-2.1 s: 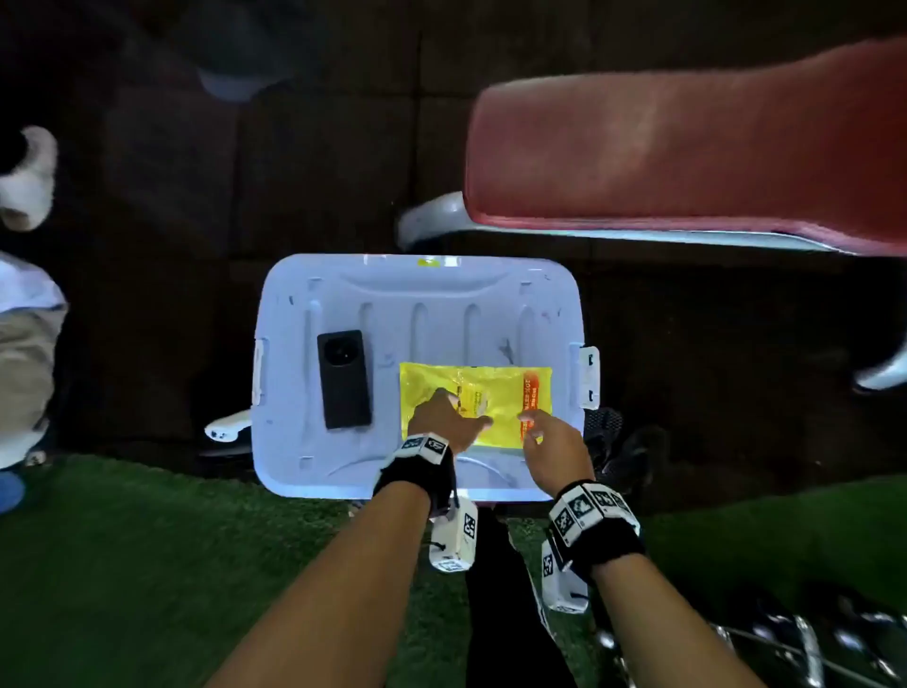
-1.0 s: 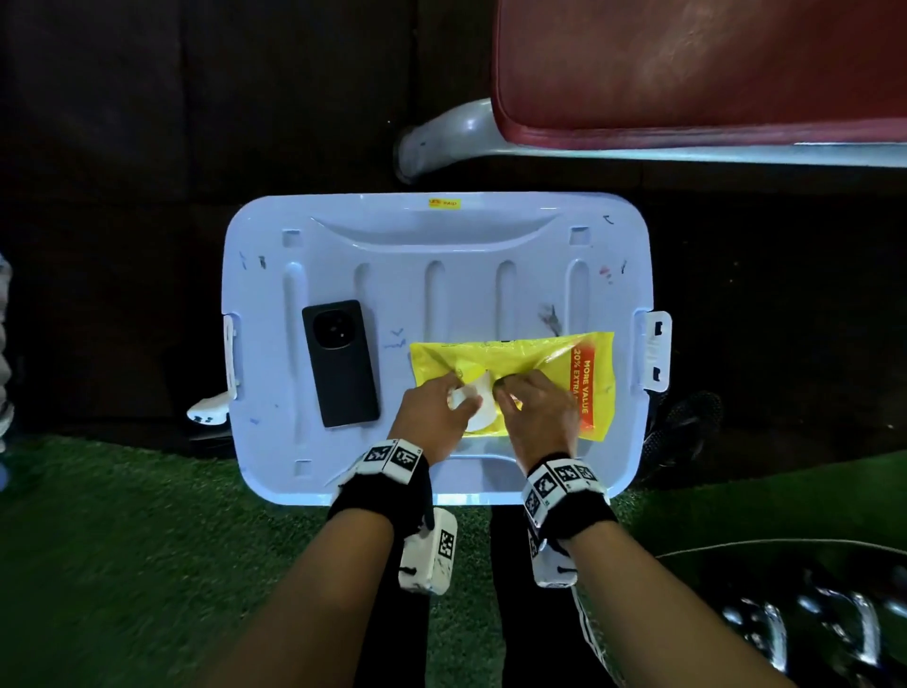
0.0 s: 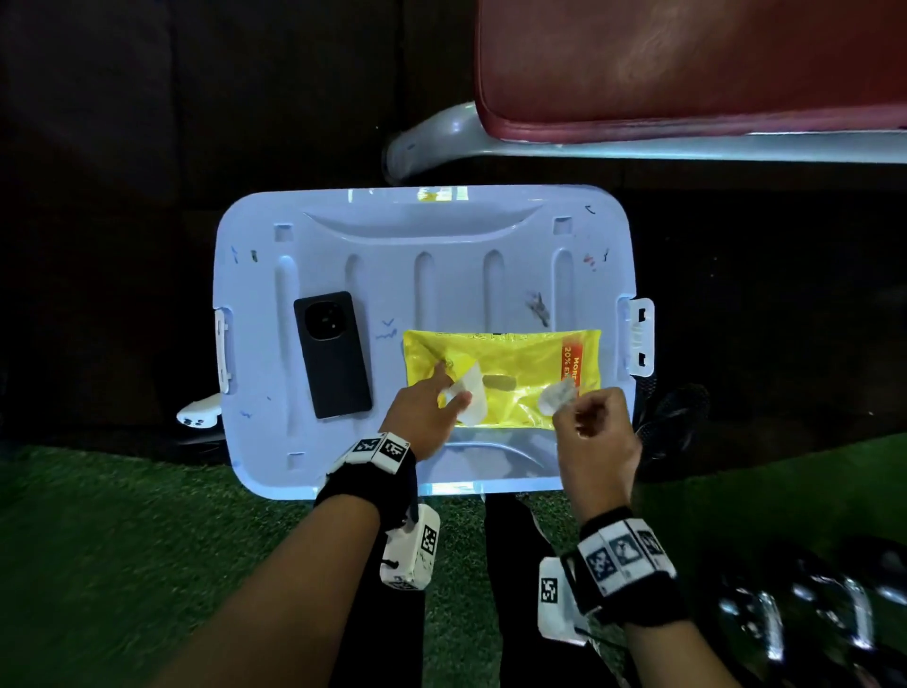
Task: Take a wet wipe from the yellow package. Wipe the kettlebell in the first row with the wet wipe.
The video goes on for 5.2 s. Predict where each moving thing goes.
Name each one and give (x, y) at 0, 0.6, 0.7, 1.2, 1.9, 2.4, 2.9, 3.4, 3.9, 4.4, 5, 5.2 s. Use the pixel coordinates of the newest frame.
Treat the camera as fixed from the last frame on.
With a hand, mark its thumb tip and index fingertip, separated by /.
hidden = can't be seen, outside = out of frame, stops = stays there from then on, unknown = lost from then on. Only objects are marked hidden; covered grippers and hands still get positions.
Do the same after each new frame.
white wet wipe: (557, 397) (541, 408) (550, 412) (618, 470) (708, 687) (686, 667) (672, 640) (668, 654) (669, 663) (655, 641) (650, 646) (657, 656)
small black kettlebell with chrome handle: hidden hidden hidden (666, 629) (666, 629) (653, 613) (650, 608) (649, 609) (649, 611) (650, 610) (659, 650) (659, 650)
left hand: (467, 393)/(454, 374) (484, 442)/(501, 373) (483, 431)/(513, 373) (535, 442)/(539, 428) (640, 596)/(664, 573) (627, 605)/(659, 604) (628, 599)/(644, 594) (629, 606)/(651, 591) (630, 608)/(655, 595) (628, 609)/(646, 589) (650, 641)/(648, 640) (653, 652)/(667, 657)
right hand: (569, 407)/(578, 407) (529, 402)/(533, 398) (543, 408)/(544, 399) (625, 465)/(645, 455) outside/(726, 687) (682, 668)/(701, 673) (678, 645)/(687, 636) (679, 665)/(683, 655) (669, 669)/(683, 670) (656, 643)/(666, 641) (643, 648)/(658, 663) (649, 653)/(669, 673)

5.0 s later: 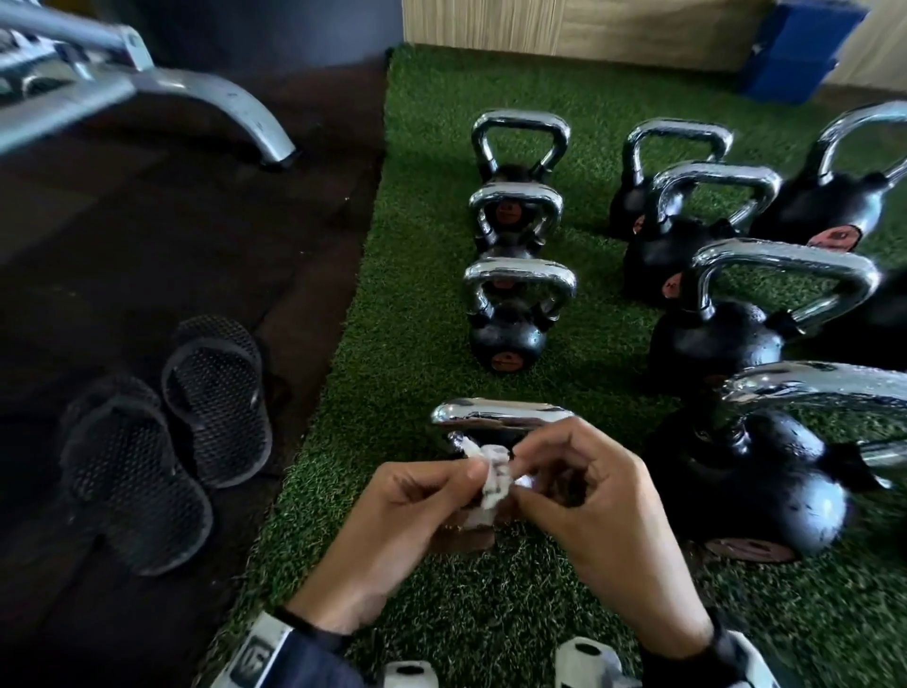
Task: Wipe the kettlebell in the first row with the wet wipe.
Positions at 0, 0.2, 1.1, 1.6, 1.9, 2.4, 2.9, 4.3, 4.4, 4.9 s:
white wet wipe: (492, 475) (501, 461) (439, 410) (428, 431) (444, 437) (482, 390) (487, 369) (504, 498) (492, 486) (509, 427)
small black kettlebell with chrome handle: (499, 457) (499, 457) (504, 458) (502, 456) (507, 452) (505, 442) (504, 440) (506, 439) (506, 437) (514, 432)
left hand: (475, 472)/(502, 477) (489, 469)/(500, 435) (424, 422)/(438, 375) (418, 437)/(425, 407) (441, 446)/(435, 424) (484, 398)/(475, 381) (489, 373)/(490, 352) (513, 509)/(509, 481) (501, 501)/(500, 479) (510, 424)/(500, 428)
right hand: (496, 495)/(519, 463) (511, 480)/(545, 439) (526, 462)/(535, 453) (530, 458)/(539, 453) (531, 472)/(542, 459) (544, 477)/(534, 453) (515, 447)/(524, 416) (514, 455)/(517, 422) (527, 452)/(529, 418) (517, 455)/(516, 409)

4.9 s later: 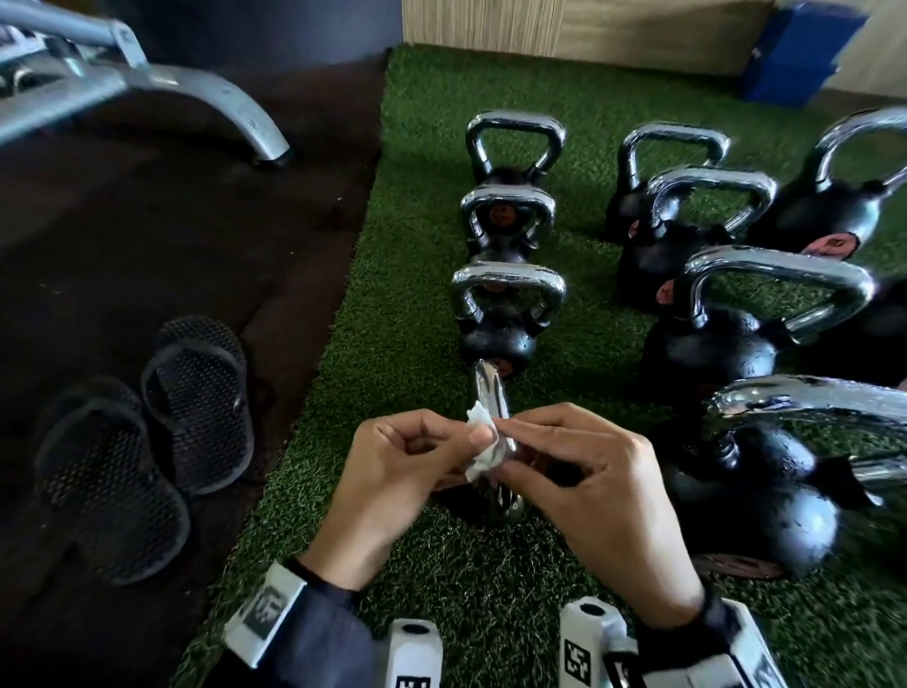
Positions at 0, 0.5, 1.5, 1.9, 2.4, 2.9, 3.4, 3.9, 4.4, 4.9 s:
white wet wipe: (486, 441) (532, 406) (503, 372) (499, 429) (495, 480) (449, 475) hidden hidden hidden (486, 386)
left hand: (486, 439)/(480, 441) (539, 549)/(465, 406) (511, 512)/(498, 400) (509, 503)/(506, 415) (506, 491)/(515, 417) (509, 514)/(515, 406) (503, 520)/(505, 421) (508, 511)/(508, 406) (510, 514)/(513, 420) (504, 517)/(506, 404)
right hand: (493, 472)/(494, 423) (535, 417)/(541, 396) (521, 396)/(513, 371) (501, 451)/(502, 423) (482, 500)/(493, 480) (487, 480)/(465, 476) (490, 462)/(468, 453) (488, 455)/(492, 431) (493, 430)/(514, 409) (504, 395)/(520, 392)

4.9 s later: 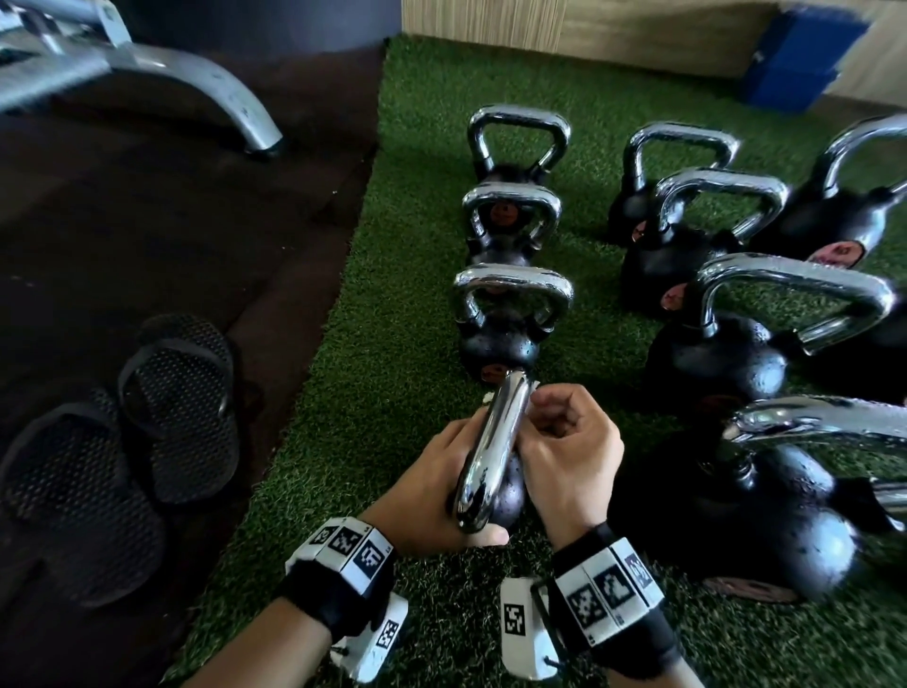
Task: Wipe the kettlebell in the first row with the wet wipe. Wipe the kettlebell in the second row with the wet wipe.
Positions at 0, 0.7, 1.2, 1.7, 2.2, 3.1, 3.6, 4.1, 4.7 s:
white wet wipe: (490, 397) (529, 400) (571, 444) (602, 356) (575, 210) (532, 261) (556, 276) (573, 312) (589, 281)
small black kettlebell with chrome handle: (506, 322) (506, 322) (506, 322) (506, 322) (506, 322) (493, 317) (497, 313) (500, 311) (506, 280)
left hand: (507, 537)/(510, 416) (513, 541)/(470, 402) (463, 480)/(455, 416) (401, 414)/(417, 345) (384, 318)/(391, 268) (500, 371)/(496, 319) (502, 364)/(492, 306) (500, 365)/(495, 311) (445, 297)/(478, 266)
right hand: (509, 407)/(527, 405) (517, 415)/(521, 344) (555, 447)/(554, 389) (584, 369)/(591, 335) (575, 216)/(559, 195) (523, 256)/(510, 256) (560, 287)/(544, 276) (565, 312)/(564, 309) (589, 294)/(583, 269)

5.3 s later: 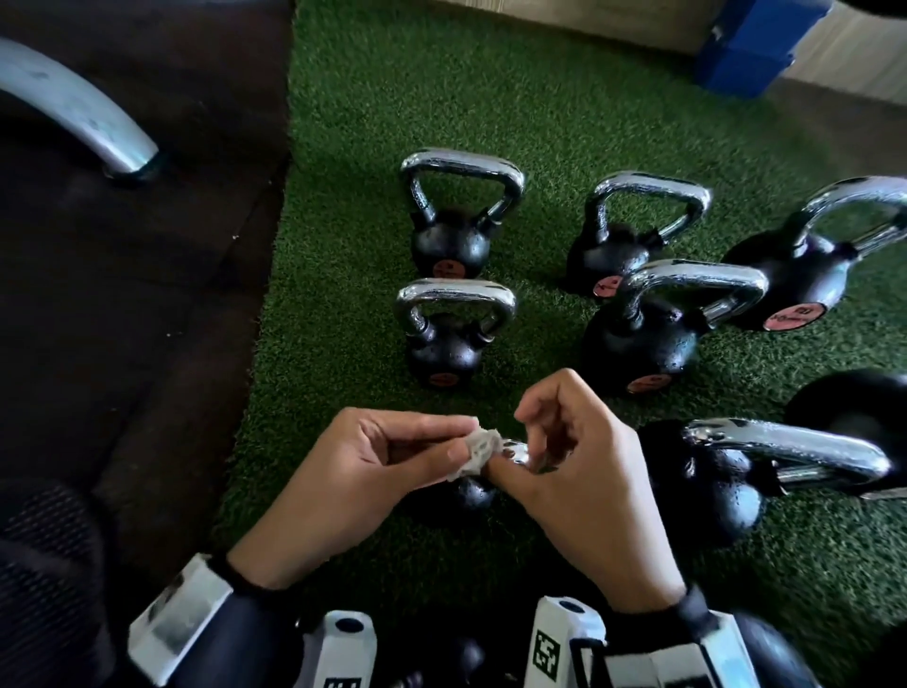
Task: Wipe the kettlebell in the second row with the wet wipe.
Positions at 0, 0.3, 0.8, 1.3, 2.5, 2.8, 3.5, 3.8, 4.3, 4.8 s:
white wet wipe: (478, 451) (466, 443) (436, 451) (387, 474) (444, 403) (444, 395) (431, 503) (436, 506) (427, 444) (460, 416)
small black kettlebell with chrome handle: (456, 482) (474, 477) (471, 475) (455, 476) (455, 457) (454, 459) (457, 458) (456, 459) (452, 468) (452, 468)
left hand: (460, 455)/(475, 418) (464, 455)/(479, 418) (428, 461)/(434, 426) (384, 484)/(390, 459) (443, 409)/(446, 387) (442, 395)/(445, 372) (444, 511)/(441, 486) (441, 533)/(445, 512) (420, 456)/(413, 433) (430, 423)/(456, 409)
right hand: (476, 459)/(522, 427) (514, 506)/(514, 460) (476, 493)/(490, 459) (473, 494)/(489, 456) (452, 470)/(459, 432) (452, 470)/(463, 431) (452, 468)/(466, 433) (446, 469)/(463, 437) (467, 452)/(467, 407) (463, 437)/(465, 411)

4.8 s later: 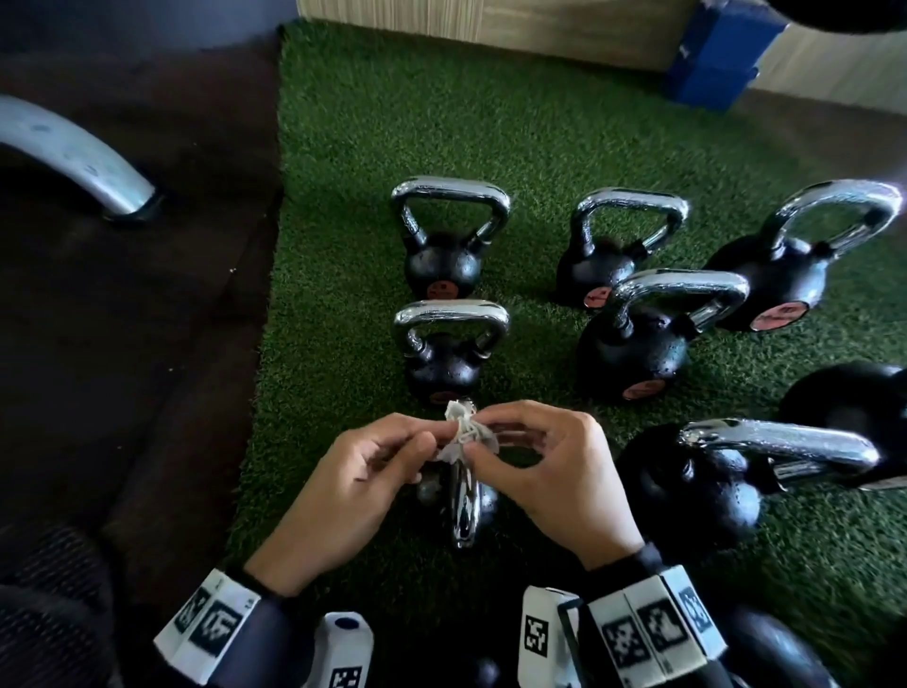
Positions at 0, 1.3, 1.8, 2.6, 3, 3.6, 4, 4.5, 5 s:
white wet wipe: (463, 431) (467, 409) (453, 438) (441, 476) (437, 469) (431, 464) (445, 442) (460, 417) (469, 411)
small black kettlebell with chrome handle: (461, 485) (453, 466) (447, 462) (423, 443) (426, 447) (431, 455) (438, 460) (448, 458) (454, 464)
left hand: (435, 440)/(459, 425) (478, 535)/(449, 409) (465, 530)/(460, 425) (454, 526)/(480, 468) (457, 523)/(477, 467) (448, 533)/(462, 475) (454, 536)/(455, 453) (456, 536)/(458, 416) (458, 545)/(452, 417)
right hand: (468, 451)/(468, 427) (466, 420)/(463, 397) (443, 444)/(448, 425) (445, 489)/(431, 454) (444, 465)/(424, 465) (425, 479)/(409, 471) (425, 458)/(420, 448) (447, 426)/(448, 423) (466, 405)/(471, 422)

